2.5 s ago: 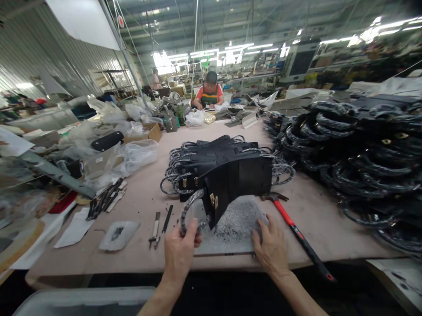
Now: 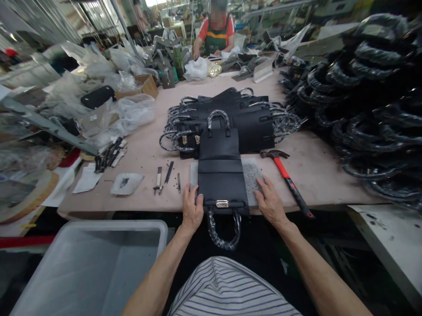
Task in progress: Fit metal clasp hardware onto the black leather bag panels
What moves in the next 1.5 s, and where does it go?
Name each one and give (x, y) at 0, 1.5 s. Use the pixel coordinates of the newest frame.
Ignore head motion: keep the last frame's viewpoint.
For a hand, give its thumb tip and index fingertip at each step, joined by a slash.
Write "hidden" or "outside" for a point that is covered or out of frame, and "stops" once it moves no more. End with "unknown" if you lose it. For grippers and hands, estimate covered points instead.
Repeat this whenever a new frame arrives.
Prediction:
grey punching board: (226, 183) (243, 177)
left hand: (200, 194)/(198, 186) (212, 196)/(208, 182)
right hand: (256, 190)/(256, 178) (233, 191)/(232, 177)

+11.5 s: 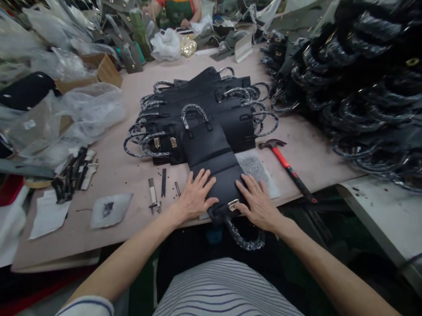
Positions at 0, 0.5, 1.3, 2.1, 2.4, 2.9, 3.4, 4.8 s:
black leather bag panel with handles and clasp: (215, 167) (209, 166) (209, 166) (209, 166) (209, 166) (203, 171) (202, 166) (204, 164)
grey punching board: (245, 176) (237, 177) (219, 180) (223, 178) (224, 177) (231, 177) stops
flat steel pronged punch: (153, 194) (153, 194) (153, 194) (153, 194) (153, 194) (153, 194) (153, 194) (174, 196)
left hand: (214, 195)/(215, 176) (200, 188)/(194, 169) (191, 193)/(188, 180) (192, 192)/(188, 179) (192, 191)/(188, 179) (200, 214)/(203, 201) (206, 211)/(204, 195) (186, 202)/(183, 196)
right hand: (237, 200)/(237, 180) (260, 178)/(268, 167) (241, 181)/(246, 169) (241, 181)/(246, 170) (241, 180)/(246, 169) (225, 208)/(222, 194) (229, 196)/(225, 185) (229, 195)/(225, 183)

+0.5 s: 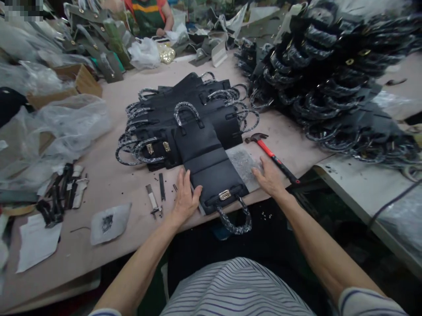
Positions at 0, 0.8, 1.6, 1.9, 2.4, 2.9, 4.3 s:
black leather bag panel with handles and clasp: (208, 163) (208, 163) (208, 163) (208, 163) (201, 170) (199, 166) (200, 165)
grey punching board: (231, 173) (215, 178) (219, 176) (219, 175) (226, 174) stops
flat steel pronged punch: (152, 199) (152, 199) (152, 199) (152, 199) (152, 199) (152, 199) (176, 199)
left hand: (200, 187)/(191, 171) (192, 193)/(187, 181) (192, 193)/(186, 181) (192, 192)/(186, 180) (203, 211)/(204, 199) (208, 208)/(204, 193) (188, 201)/(185, 196)
right hand: (251, 171)/(257, 159) (236, 176)/(238, 164) (236, 175)/(239, 165) (235, 175)/(238, 164) (225, 202)/(221, 189) (227, 191)/(222, 181) (226, 190)/(222, 179)

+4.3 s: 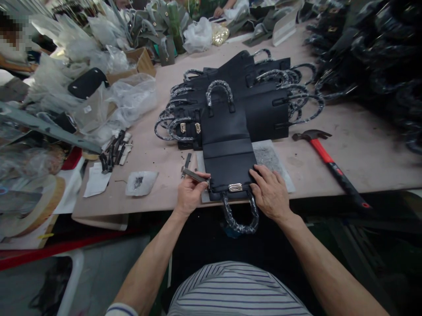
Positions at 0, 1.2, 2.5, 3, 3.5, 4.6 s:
red and black claw hammer: (332, 165) (332, 165) (332, 165) (332, 165) (323, 169) (272, 200)
flat steel pronged punch: (196, 176) (197, 189) (206, 188) (213, 184) (217, 184) (216, 187)
left hand: (208, 182)/(205, 177) (211, 191)/(208, 187) (216, 190)/(217, 188) (217, 189)/(219, 187) stops
right hand: (252, 184)/(249, 171) (252, 184)/(249, 170) (253, 183)/(250, 170) (313, 173)/(317, 163) (316, 173)/(319, 167) (289, 205)/(300, 216)

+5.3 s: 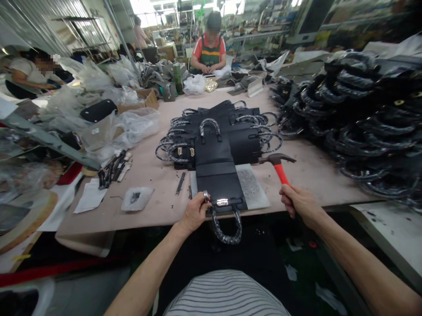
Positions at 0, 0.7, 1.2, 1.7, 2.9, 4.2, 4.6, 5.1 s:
red and black claw hammer: (286, 186) (296, 192) (296, 192) (296, 192) (296, 192) (296, 191) (294, 190) (293, 188)
flat steel pronged punch: (206, 196) (201, 196) (204, 190) (225, 191) (229, 199) (234, 195) stops
left hand: (208, 203)/(210, 200) (206, 200)/(207, 198) (217, 196)/(216, 193) (237, 195)/(236, 192) (239, 200)/(241, 198) stops
right hand: (280, 184)/(281, 193) (220, 208)/(218, 189) (243, 200)/(240, 187) (246, 207)/(243, 195) (248, 206)/(244, 195) (290, 191)/(291, 184) (290, 190)/(295, 185) (283, 185)/(288, 179)

